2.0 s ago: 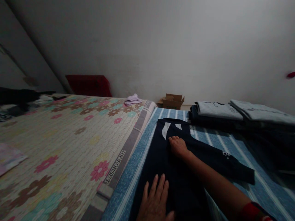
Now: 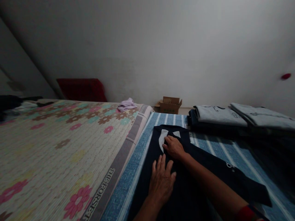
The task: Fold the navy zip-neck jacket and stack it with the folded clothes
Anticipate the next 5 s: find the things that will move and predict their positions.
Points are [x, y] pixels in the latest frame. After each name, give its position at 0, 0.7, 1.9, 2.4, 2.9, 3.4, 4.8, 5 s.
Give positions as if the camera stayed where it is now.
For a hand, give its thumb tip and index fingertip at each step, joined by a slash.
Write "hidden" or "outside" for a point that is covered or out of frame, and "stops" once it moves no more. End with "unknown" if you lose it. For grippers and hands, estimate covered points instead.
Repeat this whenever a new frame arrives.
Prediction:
navy zip-neck jacket: [175, 181] [175, 182] [177, 174] [176, 170] [176, 170] [176, 168] [177, 184] [177, 188]
left hand: [172, 174]/[172, 162] [172, 172]/[170, 159] [161, 134]/[160, 132] [164, 134]/[161, 131] [164, 136]/[163, 131] [169, 137]/[166, 132] [166, 164]/[171, 161] [167, 165]/[172, 157]
right hand: [164, 145]/[165, 141] [170, 153]/[171, 145] [218, 167]/[222, 170] [224, 169]/[228, 175] unknown

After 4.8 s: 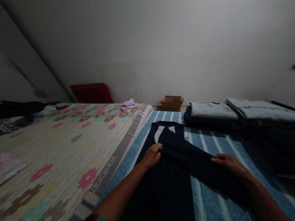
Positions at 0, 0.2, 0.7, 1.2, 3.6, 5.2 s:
navy zip-neck jacket: [167, 171] [167, 174] [167, 178] [165, 180] [168, 167] [162, 169]
left hand: [158, 155]/[163, 152] [159, 155]/[163, 149] [162, 188]/[159, 171] [162, 185]/[160, 171] [170, 139]/[168, 132] [164, 137]/[165, 131]
right hand: [211, 159]/[214, 165] [212, 160]/[215, 165] [213, 160]/[214, 164] [214, 161]/[215, 166] [263, 183]/[247, 168] [133, 202]/[134, 203]

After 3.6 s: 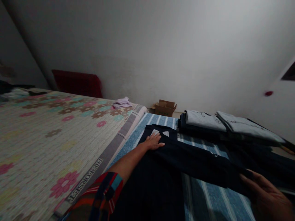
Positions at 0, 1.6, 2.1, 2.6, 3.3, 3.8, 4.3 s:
navy zip-neck jacket: [160, 173] [155, 176] [155, 178] stops
left hand: [165, 144]/[162, 137] [158, 142]/[159, 135] [161, 135]/[161, 131] [157, 138]/[161, 133] [159, 138]/[163, 140] [160, 137]/[162, 136] [161, 135]/[162, 136]
right hand: [249, 192]/[236, 178] [122, 214]/[122, 214] unknown

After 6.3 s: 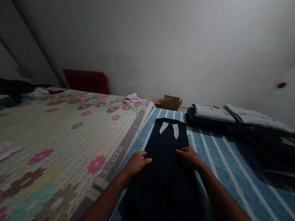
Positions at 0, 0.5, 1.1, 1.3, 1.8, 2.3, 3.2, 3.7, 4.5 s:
navy zip-neck jacket: [165, 169] [164, 163] [165, 158] [165, 157] [165, 158] [166, 159] [166, 160] [168, 162] [168, 164]
left hand: [152, 160]/[148, 161] [153, 156]/[151, 156] [165, 135]/[162, 136] [169, 131]/[167, 131] [172, 129]/[171, 127] unknown
right hand: [177, 150]/[180, 156] [175, 144]/[178, 149] [175, 143]/[177, 149] [175, 143]/[177, 149] [174, 144]/[179, 151] [176, 149]/[180, 153] [178, 149]/[182, 153] [179, 151]/[183, 155] [180, 152]/[184, 156]

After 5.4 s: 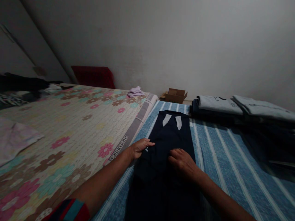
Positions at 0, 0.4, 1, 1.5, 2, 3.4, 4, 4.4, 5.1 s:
left hand: [157, 146]/[157, 147] [155, 145]/[155, 148] [152, 154]/[151, 150] [153, 155]/[152, 148] [152, 147]/[148, 152] [168, 165]/[165, 145] [169, 167]/[163, 145] [163, 162]/[160, 147] [163, 176]/[156, 148]
right hand: [171, 161]/[170, 162] [173, 161]/[174, 164] [174, 160]/[174, 163] [175, 160]/[175, 163] [176, 157]/[175, 160] [164, 141]/[166, 131] [160, 140]/[160, 133] [161, 141]/[161, 133] [159, 161]/[160, 142]

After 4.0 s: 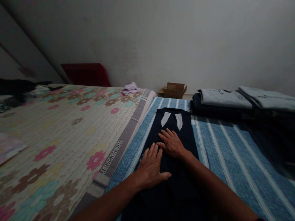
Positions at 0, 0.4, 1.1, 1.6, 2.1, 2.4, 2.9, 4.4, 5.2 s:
navy zip-neck jacket: [169, 157] [169, 159] [170, 161] [169, 162] [168, 155] [168, 152] [168, 148] [169, 163] [168, 160]
left hand: [170, 176]/[162, 149] [163, 172]/[160, 152] [163, 190]/[154, 153] [159, 162]/[160, 150] [163, 145]/[167, 136] [167, 138]/[168, 132] [176, 128]/[174, 121] [178, 136]/[174, 128] [183, 137]/[176, 126]
right hand: [158, 144]/[159, 134] [159, 145]/[160, 134] [158, 171]/[159, 146] [159, 172]/[159, 146] [165, 148]/[169, 135] [167, 147]/[172, 134] [166, 147]/[172, 134] [169, 175]/[173, 153] [166, 204]/[165, 173]

